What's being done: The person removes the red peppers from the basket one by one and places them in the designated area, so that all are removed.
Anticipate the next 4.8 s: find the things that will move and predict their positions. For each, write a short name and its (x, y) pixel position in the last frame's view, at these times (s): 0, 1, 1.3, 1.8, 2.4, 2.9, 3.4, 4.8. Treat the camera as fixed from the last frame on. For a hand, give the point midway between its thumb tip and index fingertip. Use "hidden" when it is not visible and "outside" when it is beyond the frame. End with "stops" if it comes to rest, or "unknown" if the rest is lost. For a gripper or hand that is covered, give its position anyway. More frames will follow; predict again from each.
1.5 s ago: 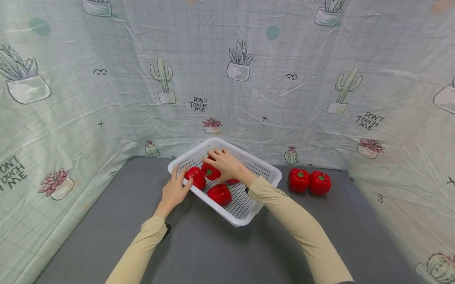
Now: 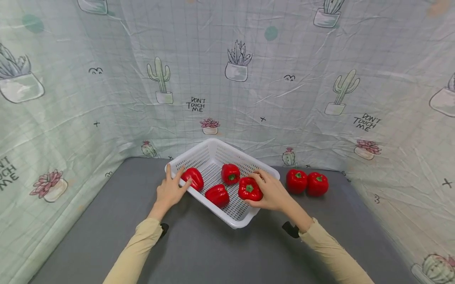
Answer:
red bell pepper: (250, 189) (279, 192) (286, 193) (292, 201) (300, 202) (300, 199) stops
left hand: (184, 174) (175, 170) stops
right hand: (246, 190) (277, 195) (283, 195) (291, 199) (298, 203) (298, 199) (296, 197) (300, 198)

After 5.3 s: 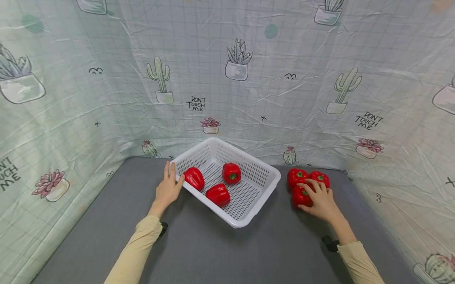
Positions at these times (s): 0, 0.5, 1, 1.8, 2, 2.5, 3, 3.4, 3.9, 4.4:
right hand: (298, 197) (293, 192) (282, 183) (241, 154) (233, 149) (215, 152) (203, 163) (195, 171) (190, 176) (194, 178)

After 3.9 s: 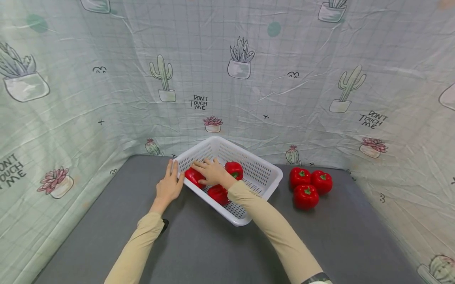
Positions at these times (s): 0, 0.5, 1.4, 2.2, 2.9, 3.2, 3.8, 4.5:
red bell pepper: (195, 177) (199, 179) (204, 178) (206, 180) (209, 175) (209, 173) (216, 174) (235, 175)
right hand: (193, 174) (196, 177) (198, 177) (198, 178) (202, 175) (202, 175) (208, 177) (228, 181)

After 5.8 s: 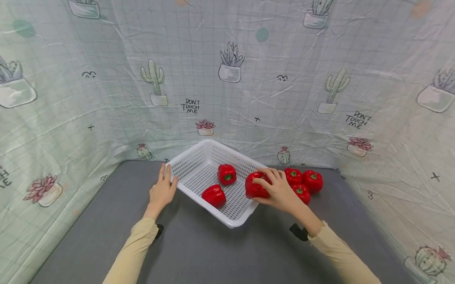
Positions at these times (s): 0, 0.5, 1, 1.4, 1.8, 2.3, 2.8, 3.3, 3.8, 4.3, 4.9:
red bell pepper: (257, 186) (270, 190) (287, 194) (300, 196) (319, 196) (329, 196) (326, 197) (322, 197) stops
right hand: (252, 192) (267, 195) (283, 197) (296, 199) (312, 199) (324, 198) (322, 200) (317, 198) stops

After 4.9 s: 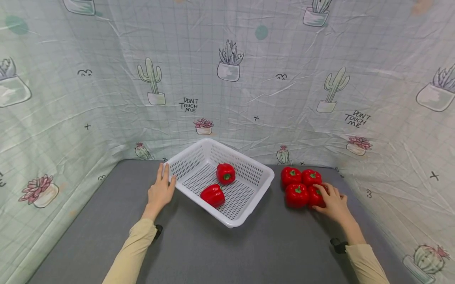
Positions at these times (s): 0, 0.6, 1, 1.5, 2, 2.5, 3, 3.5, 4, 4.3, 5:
right hand: (314, 197) (313, 195) (307, 194) (293, 190) (272, 189) (253, 191) (236, 192) (224, 192) (216, 195) stops

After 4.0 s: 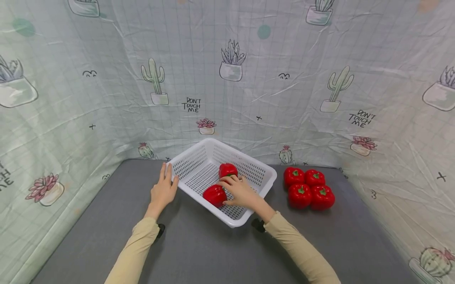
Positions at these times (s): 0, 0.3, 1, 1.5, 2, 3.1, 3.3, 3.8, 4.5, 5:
red bell pepper: (215, 196) (215, 196) (216, 196) (217, 197) (219, 198) (226, 193) (228, 192) (232, 191) (244, 194) (256, 197)
right hand: (218, 195) (217, 195) (218, 198) (219, 198) (219, 198) (225, 195) (225, 195) (228, 195) (238, 196) (251, 198)

